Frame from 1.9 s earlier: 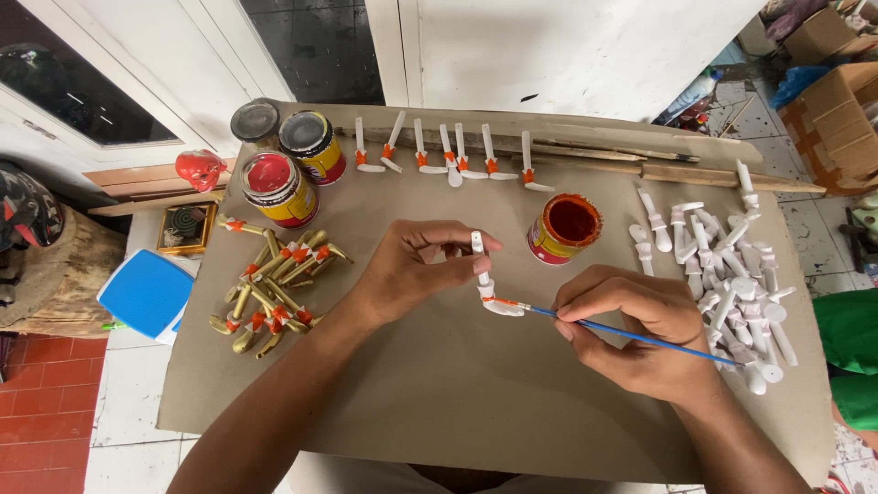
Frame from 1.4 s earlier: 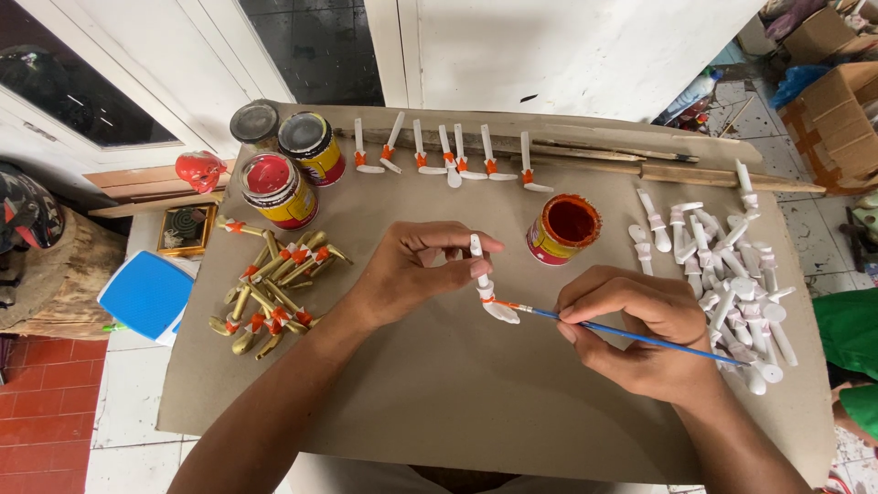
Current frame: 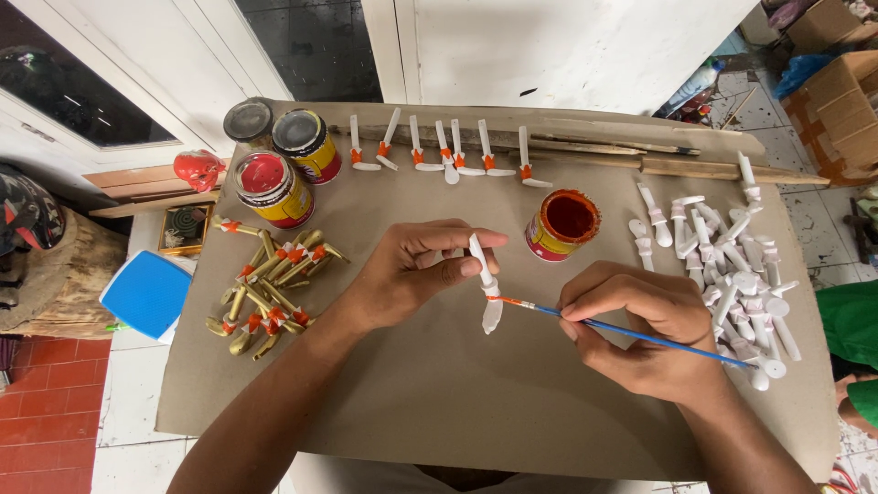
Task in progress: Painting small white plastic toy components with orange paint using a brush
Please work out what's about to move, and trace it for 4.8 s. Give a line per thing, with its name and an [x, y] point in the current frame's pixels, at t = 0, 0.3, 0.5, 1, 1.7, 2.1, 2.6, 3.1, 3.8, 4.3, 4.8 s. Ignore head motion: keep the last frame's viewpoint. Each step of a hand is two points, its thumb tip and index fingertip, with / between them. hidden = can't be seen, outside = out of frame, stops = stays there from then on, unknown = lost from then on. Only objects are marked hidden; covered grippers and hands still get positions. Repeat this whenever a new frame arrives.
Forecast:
left hand: [480, 264]/[504, 240] [481, 263]/[502, 243] [481, 262]/[503, 243] [480, 263]/[503, 242] [477, 260]/[501, 247] [474, 259]/[499, 249] [475, 263]/[498, 256] [474, 267]/[495, 267] stops
right hand: [560, 320]/[567, 318] [561, 323]/[567, 320] [563, 318]/[570, 318] [564, 317]/[573, 318] [560, 319]/[567, 316] [562, 323]/[570, 320] [566, 324]/[569, 321] [571, 325]/[573, 322] stops

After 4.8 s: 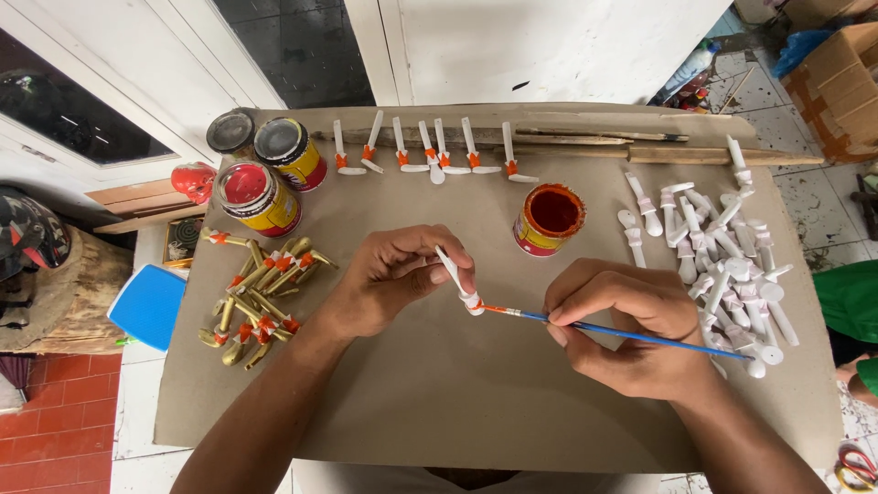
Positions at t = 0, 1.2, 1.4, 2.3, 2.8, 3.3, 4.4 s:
thin blue paintbrush: [619, 333] [623, 328] [618, 332] [601, 346] [598, 346] [601, 342] [596, 334]
left hand: [451, 268]/[469, 270] [452, 263]/[472, 247] [452, 262]/[472, 247] [466, 277]/[470, 262] stops
right hand: [554, 325]/[556, 323] [561, 320]/[567, 318] [551, 325]/[560, 323] [538, 340]/[550, 334] [533, 339]/[540, 335] [532, 342]/[546, 333] [529, 335]/[548, 329]

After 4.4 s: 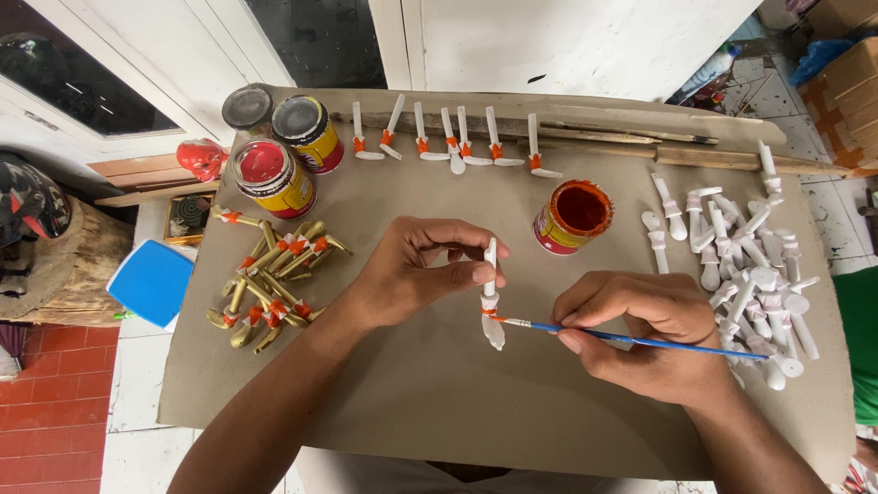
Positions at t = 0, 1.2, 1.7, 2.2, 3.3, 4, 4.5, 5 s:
thin blue paintbrush: [630, 339] [629, 333] [631, 333] [644, 334] [639, 335] [644, 333] [647, 335] [635, 342]
right hand: [557, 336]/[578, 330] [561, 325]/[582, 325] [563, 323]/[583, 324] [572, 329]/[593, 324] [565, 329]/[586, 326] [571, 323]/[591, 324] [573, 327]/[597, 325] [565, 338]/[587, 334]

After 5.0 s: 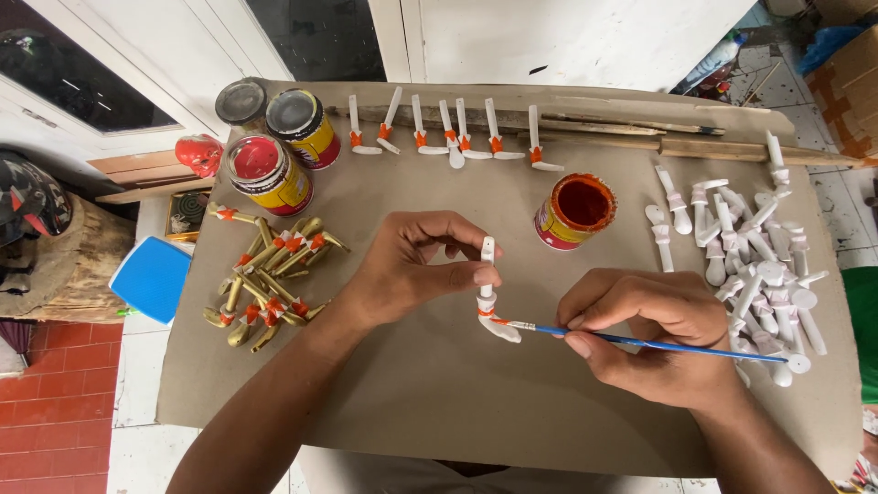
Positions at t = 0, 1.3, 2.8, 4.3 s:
left hand: [495, 276]/[493, 255] [493, 273]/[486, 257] [497, 271]/[467, 256] [496, 266]/[463, 256]
right hand: [565, 338]/[588, 333] [558, 330]/[579, 328] [549, 339]/[573, 334] [545, 329]/[566, 326]

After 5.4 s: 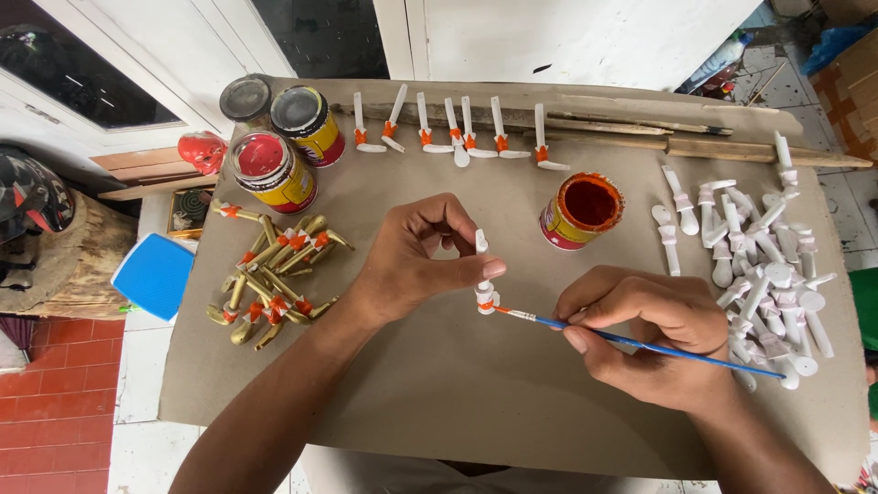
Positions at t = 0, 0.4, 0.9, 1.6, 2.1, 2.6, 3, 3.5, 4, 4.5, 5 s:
thin blue paintbrush: [638, 344] [638, 345] [644, 348] [638, 368] stops

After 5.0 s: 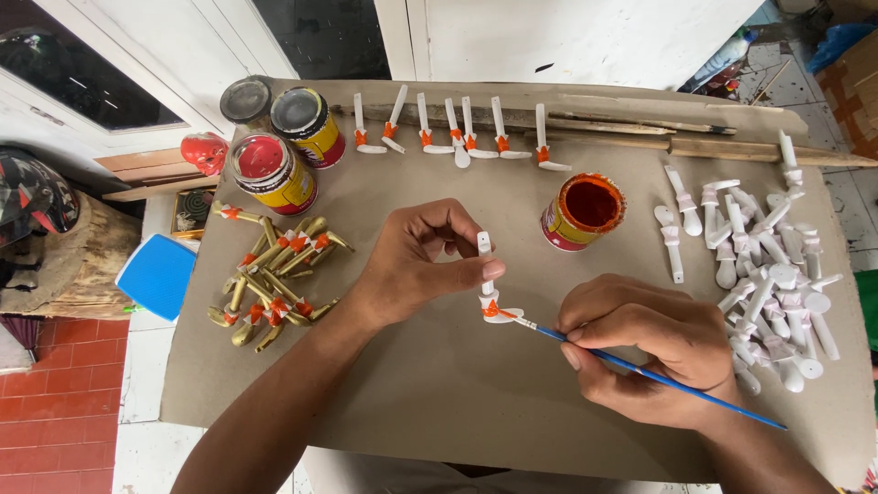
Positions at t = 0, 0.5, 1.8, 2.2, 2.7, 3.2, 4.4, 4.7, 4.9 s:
thin blue paintbrush: [642, 370] [645, 369] [649, 368] [665, 370] [653, 370] stops
left hand: [502, 270]/[477, 258] [502, 270]/[477, 257] [499, 274]/[478, 261] [498, 271]/[495, 255] [499, 270]/[501, 255] stops
right hand: [561, 344]/[581, 342] [565, 340]/[584, 340] [568, 337]/[586, 341] [583, 349]/[602, 343] [567, 346]/[582, 343] [566, 341]/[577, 342] [567, 345]/[579, 342] [570, 339]/[585, 339] [572, 339]/[586, 339]

